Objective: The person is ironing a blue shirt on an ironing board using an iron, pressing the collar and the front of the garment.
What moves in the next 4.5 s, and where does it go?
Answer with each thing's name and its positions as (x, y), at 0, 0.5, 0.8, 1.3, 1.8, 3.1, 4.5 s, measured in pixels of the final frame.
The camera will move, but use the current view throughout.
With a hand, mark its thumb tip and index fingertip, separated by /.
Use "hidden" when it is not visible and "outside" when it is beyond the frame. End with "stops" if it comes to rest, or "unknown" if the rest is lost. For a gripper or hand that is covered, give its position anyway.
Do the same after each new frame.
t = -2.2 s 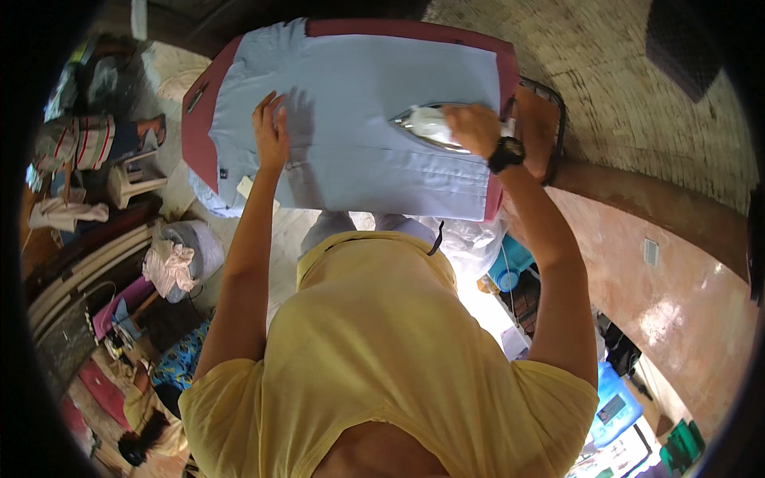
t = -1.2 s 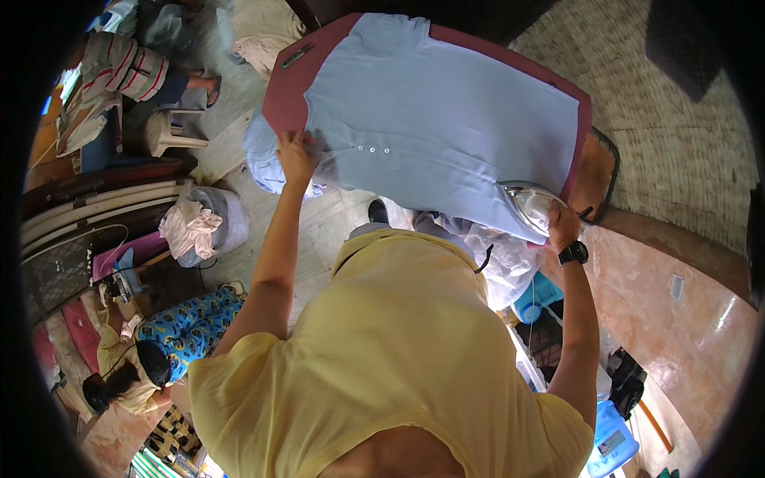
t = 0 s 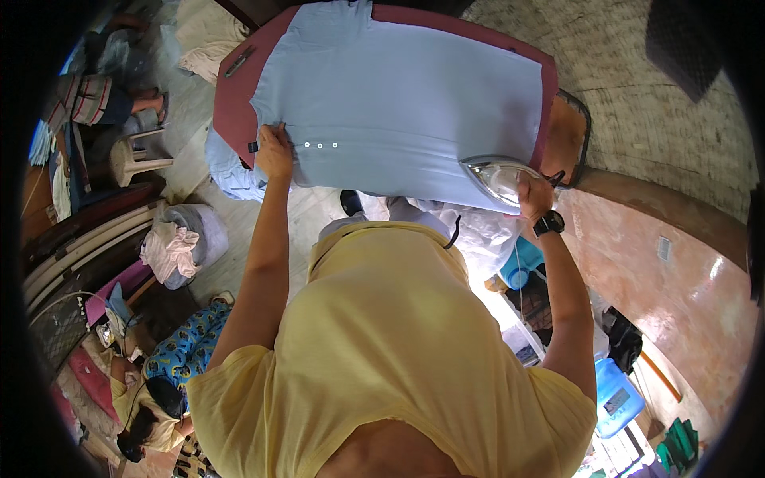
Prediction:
white clothes iron: (504, 182) (419, 154) (428, 156) (522, 185) (572, 151) hidden (572, 156)
light blue buttoned shirt: (397, 114) (398, 111) (399, 109) (404, 107) (398, 110) (380, 137) (395, 118)
left hand: (282, 125)/(272, 133) (282, 125)/(272, 133) (283, 125)/(272, 133) (282, 126)/(269, 131) (263, 191)/(249, 196) (280, 212)/(279, 214) (320, 30)/(310, 22)
right hand: (519, 176)/(517, 178) (423, 148)/(430, 155) (431, 148)/(439, 159) (537, 168)/(536, 173) (584, 126)/(582, 150) (328, 35)/(315, 35) (524, 89)/(535, 82)

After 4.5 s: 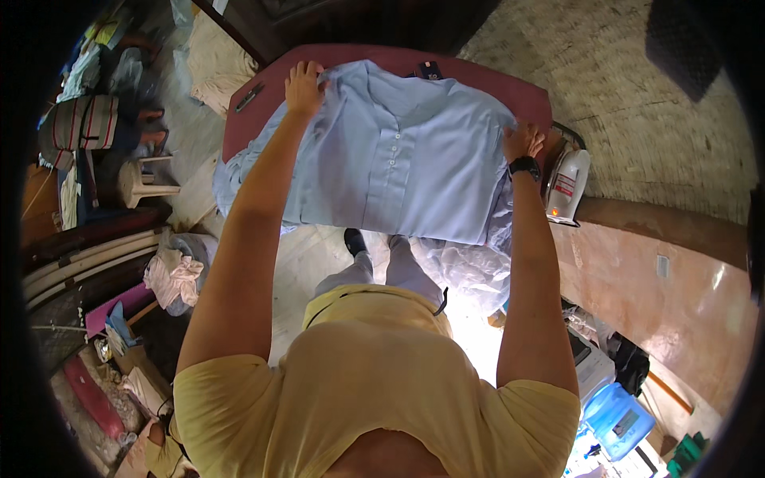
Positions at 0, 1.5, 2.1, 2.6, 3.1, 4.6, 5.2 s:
light blue buttoned shirt: (394, 161) (384, 186) (391, 172) (388, 173) (396, 165) stops
left hand: (323, 76)/(313, 68) (272, 247)/(274, 253) (265, 188)/(253, 178) (234, 146)/(226, 129) (414, 162)/(414, 133) (366, 83)/(367, 74) (393, 103)/(381, 99)
right hand: (513, 124)/(524, 116) (503, 259)/(499, 264) (487, 219)/(493, 212) (466, 137)/(469, 129) (409, 90)/(421, 79) (446, 102)/(451, 99) (446, 102)/(452, 98)

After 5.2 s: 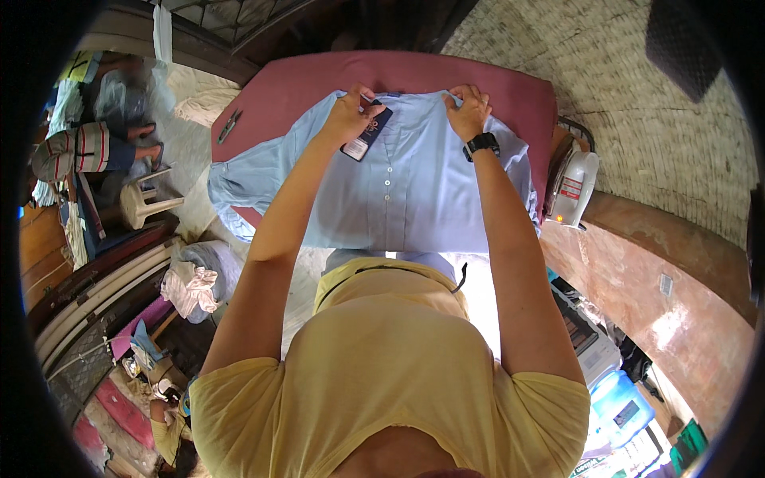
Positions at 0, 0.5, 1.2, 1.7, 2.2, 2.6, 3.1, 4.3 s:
white clothes iron: (573, 188) (573, 188) (573, 188) (571, 183) (582, 182) (455, 127) (448, 103) (459, 99)
left hand: (384, 110)/(371, 105) (337, 97)/(324, 86) (442, 124)/(450, 110) (442, 96)/(441, 86) (442, 95)/(439, 86) (423, 68)/(426, 64) (386, 105)/(384, 94) (330, 94)/(322, 98)
right hand: (445, 98)/(451, 94) (444, 97)/(450, 94) (479, 114)/(485, 110) (577, 158)/(595, 178) (578, 150)/(588, 163) (436, 112)/(465, 113) (427, 82)/(459, 84) (444, 103)/(457, 83)

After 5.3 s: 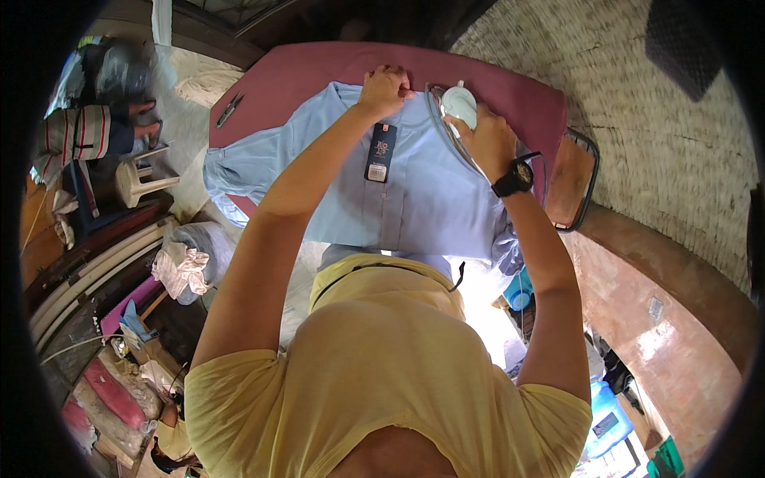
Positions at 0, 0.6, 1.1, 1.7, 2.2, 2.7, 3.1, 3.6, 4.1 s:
white clothes iron: (465, 129) (464, 121) (462, 120) (468, 127) (472, 126) (473, 127) (461, 120) (463, 114) (470, 110)
left hand: (412, 92)/(403, 84) (411, 94)/(411, 85) (415, 91)/(410, 82) (408, 91)/(399, 80) (413, 86)/(396, 83) (404, 88)/(394, 84) (405, 89)/(393, 87) (393, 90)/(387, 84) (387, 90)/(381, 86)
right hand: (447, 117)/(476, 113) (446, 103)/(475, 111) (445, 102)/(474, 109) (446, 117)/(470, 109) (453, 120)/(478, 114) (452, 119)/(475, 111) (442, 114)/(463, 103) (445, 114)/(459, 96) (451, 110)/(462, 90)

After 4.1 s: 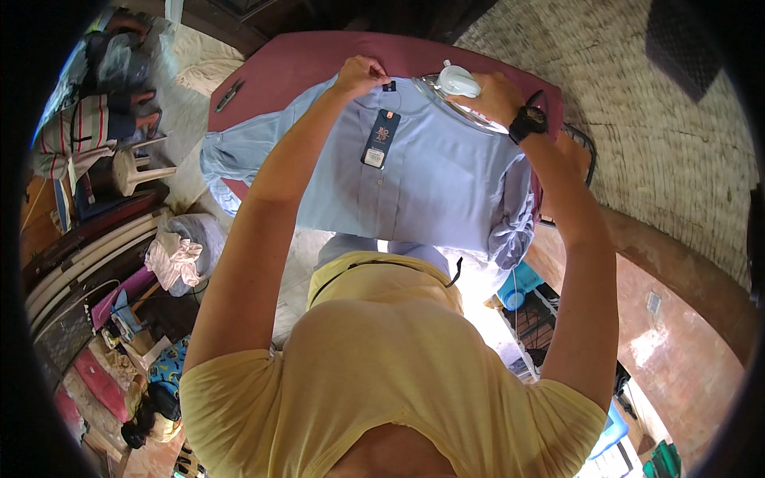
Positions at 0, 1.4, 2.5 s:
white clothes iron: (469, 99) (583, 200) (567, 193)
left hand: (387, 80)/(381, 77) (406, 80)/(400, 76) (387, 95)/(389, 87)
right hand: (450, 99)/(461, 80) (582, 170)/(594, 183) (433, 93)/(447, 79)

